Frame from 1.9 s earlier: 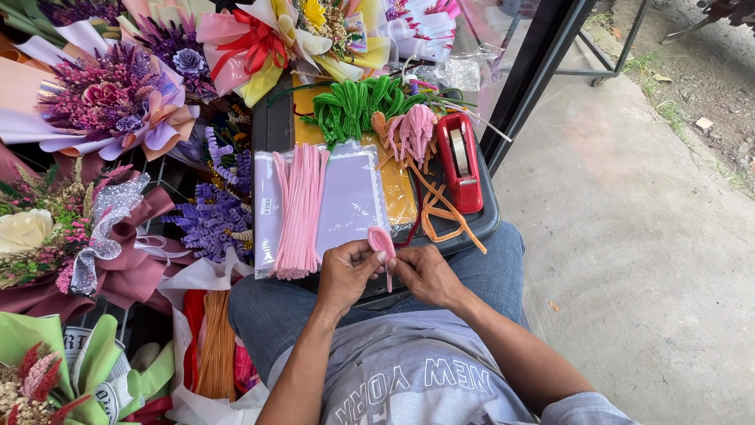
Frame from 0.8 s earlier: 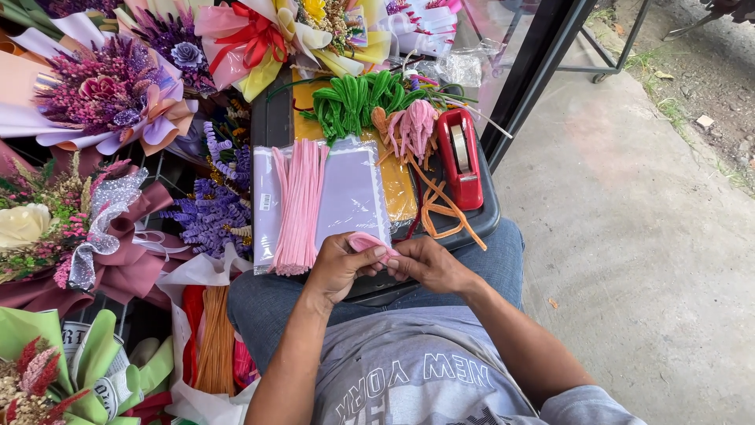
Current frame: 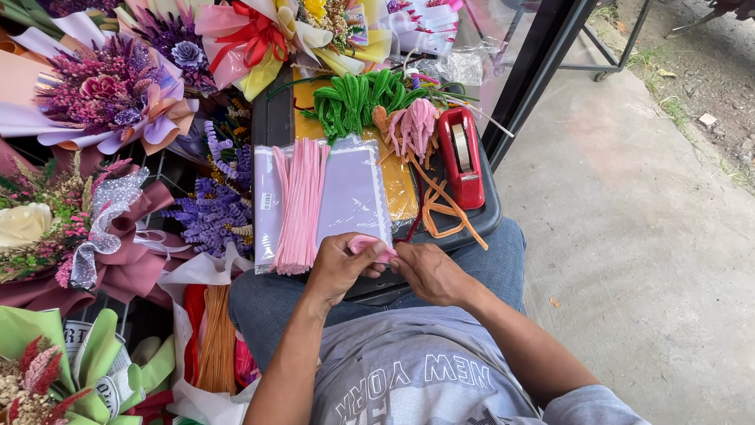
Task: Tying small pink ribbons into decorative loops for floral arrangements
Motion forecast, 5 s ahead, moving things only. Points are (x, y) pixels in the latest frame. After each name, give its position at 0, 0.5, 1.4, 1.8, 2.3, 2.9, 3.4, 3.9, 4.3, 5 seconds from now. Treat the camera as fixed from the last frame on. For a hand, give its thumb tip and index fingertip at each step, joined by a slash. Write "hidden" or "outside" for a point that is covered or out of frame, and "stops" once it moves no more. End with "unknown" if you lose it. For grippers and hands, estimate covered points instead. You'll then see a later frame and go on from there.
looped pink pipe-cleaner petal: (372, 248) (378, 251) (368, 256) (380, 259) (371, 269) (387, 268) (380, 248) (394, 252) (382, 257) (383, 277)
left hand: (384, 242)/(381, 250) (365, 233)/(367, 257) (349, 227)/(357, 246) (388, 269)/(392, 253) (385, 276)/(393, 270) (386, 270)/(382, 270) (372, 252)/(377, 251) (390, 261)/(393, 259) (385, 257)/(386, 265) (388, 281)/(392, 278)
right hand: (391, 256)/(400, 271) (393, 258)/(396, 281) (384, 266)/(391, 287) (391, 260)/(401, 281) (391, 268)/(400, 289) (390, 268)/(398, 285) (394, 259)/(389, 258) (389, 260)/(386, 266) (379, 255)/(383, 247) (394, 277)/(395, 273)

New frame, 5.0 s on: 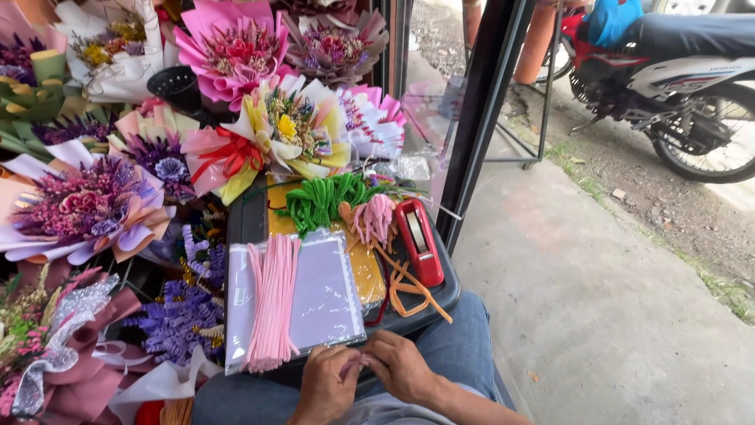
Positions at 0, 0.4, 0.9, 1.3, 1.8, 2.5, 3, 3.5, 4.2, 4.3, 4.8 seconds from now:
looped pink pipe-cleaner petal: (353, 364) (357, 371) (362, 380) (369, 382) (360, 384) (351, 374) (345, 324) (360, 321) (356, 330) (356, 331) (357, 316)
left hand: (358, 367)/(362, 364) (358, 373)/(363, 369) (366, 380)/(365, 383) (365, 383)/(367, 382) (366, 386)/(367, 385) (361, 383)/(357, 353) (354, 340)/(360, 339) (356, 340)/(360, 365) (353, 346)/(349, 368) (353, 347)/(349, 368) (355, 335)/(362, 351)
right hand: (363, 362)/(363, 358) (362, 357)/(369, 376) (377, 387)/(385, 383) (369, 366)/(382, 386) (372, 368)/(376, 379) (372, 377)/(375, 383) (361, 403)/(365, 407) (355, 333)/(359, 316) (359, 316)/(363, 322) (358, 316)/(362, 323) (355, 324)/(357, 327)

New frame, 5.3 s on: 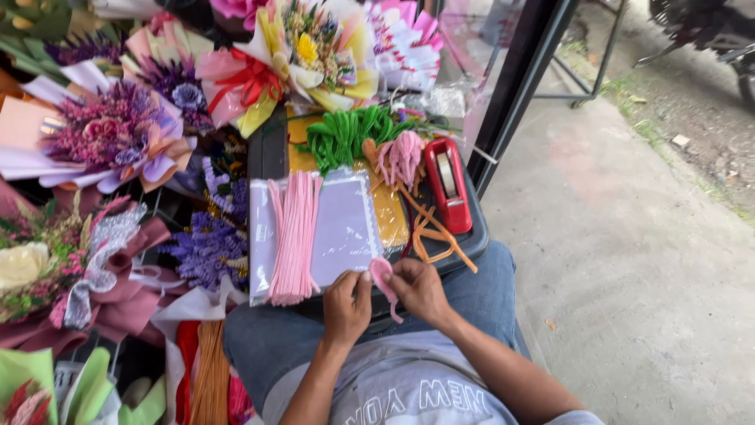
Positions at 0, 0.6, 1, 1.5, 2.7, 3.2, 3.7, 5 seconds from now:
looped pink pipe-cleaner petal: (382, 275) (378, 284) (381, 288) (378, 284) (373, 277) (378, 282) (371, 285) (365, 274)
left hand: (366, 273)/(372, 288) (364, 279)/(375, 284) (365, 279)/(377, 285) (368, 271)/(372, 278) (363, 255)/(368, 268) (369, 261)/(373, 280) (366, 264)/(362, 280) (351, 248)/(354, 272)
right hand: (385, 277)/(386, 280) (382, 281)/(383, 287) (388, 281)/(387, 289) (380, 279)/(382, 289) (385, 291)/(380, 309) (376, 300)/(377, 314) (374, 303)/(376, 320) (381, 299)/(375, 310)

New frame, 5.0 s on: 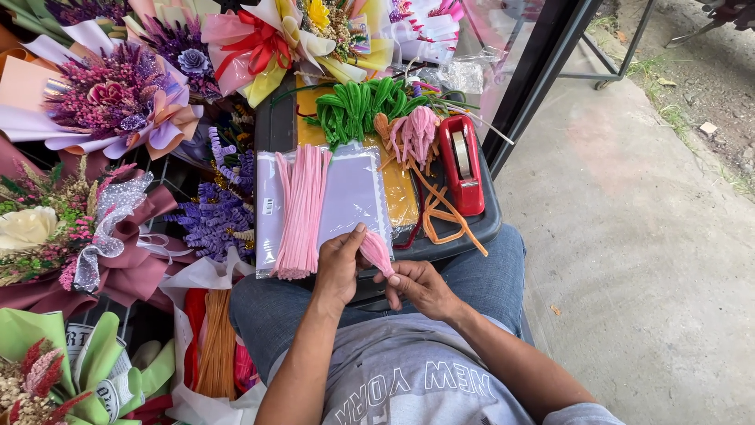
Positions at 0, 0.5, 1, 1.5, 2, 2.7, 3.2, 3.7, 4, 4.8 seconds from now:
looped pink pipe-cleaner petal: (375, 250) (379, 234) (377, 236) (393, 240) (410, 234) (389, 255) (381, 260) (382, 265) (383, 259) (388, 260)
left hand: (362, 224)/(365, 249) (394, 259)/(394, 260) (391, 256)/(390, 273) (392, 259)/(384, 253) (394, 265)/(398, 282) (380, 236)/(396, 234) (372, 236)/(384, 241) (369, 240)/(378, 240) (380, 234)/(377, 242) (382, 231)/(379, 255)
right hand: (392, 276)/(384, 286) (388, 271)/(381, 286) (388, 280)/(391, 286) (385, 255)/(379, 268) (395, 245)/(389, 245) (389, 270)/(388, 288) (387, 273)/(388, 294) (395, 271)/(393, 293) (390, 278)/(382, 292) (394, 287)/(382, 287)

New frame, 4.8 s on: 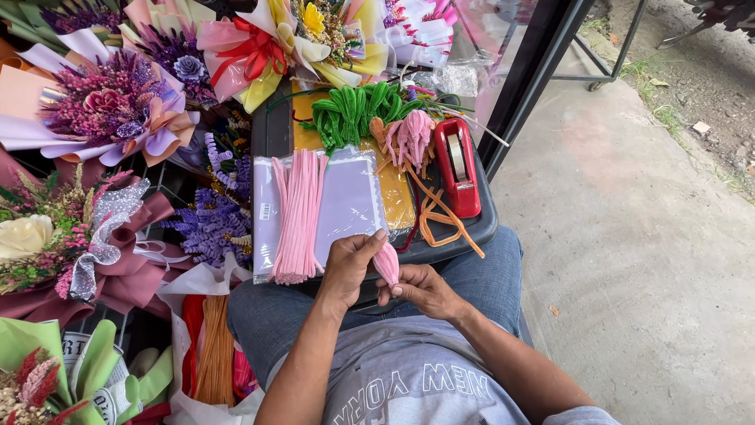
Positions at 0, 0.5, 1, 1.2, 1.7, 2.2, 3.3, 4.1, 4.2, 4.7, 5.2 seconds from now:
looped pink pipe-cleaner petal: (386, 262) (393, 247) (396, 251) (399, 249) (390, 234) (389, 241) (424, 104) hidden hidden hidden hidden
left hand: (379, 233)/(376, 257) (396, 256)/(394, 275) (403, 271)/(404, 272) (402, 264)/(410, 262) (404, 259)/(397, 259) (392, 256)/(398, 254) (368, 278)/(378, 279) (374, 289)/(375, 290) (375, 288)/(376, 289) (340, 220)/(323, 201) (337, 227)/(309, 206)
right hand: (391, 290)/(380, 289) (389, 281)/(393, 294) (398, 287)/(399, 296) (401, 284)/(403, 296) (402, 282)/(394, 289) (397, 277)/(391, 276) (426, 130)/(423, 126) (457, 227)/(454, 225) (472, 252)/(467, 246) (495, 262)/(490, 256) (492, 267)/(486, 262)

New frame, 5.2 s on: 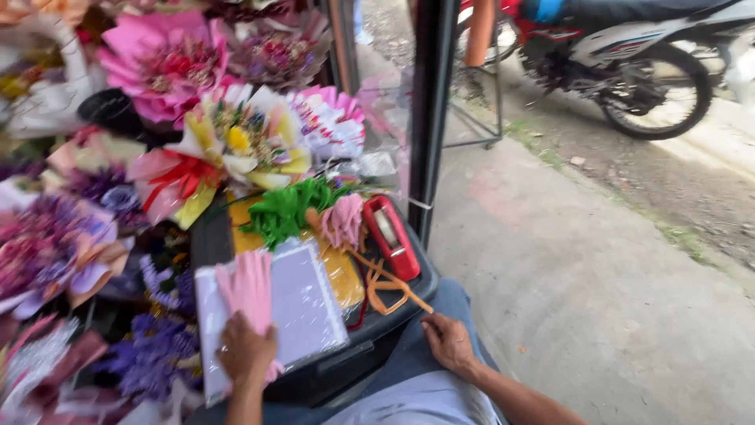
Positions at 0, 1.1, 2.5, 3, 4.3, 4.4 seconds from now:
left hand: (272, 328)/(238, 313) (269, 334)/(233, 321) (271, 334)/(233, 322) (271, 335)/(233, 322) (234, 331)/(231, 339) (228, 328)/(227, 335)

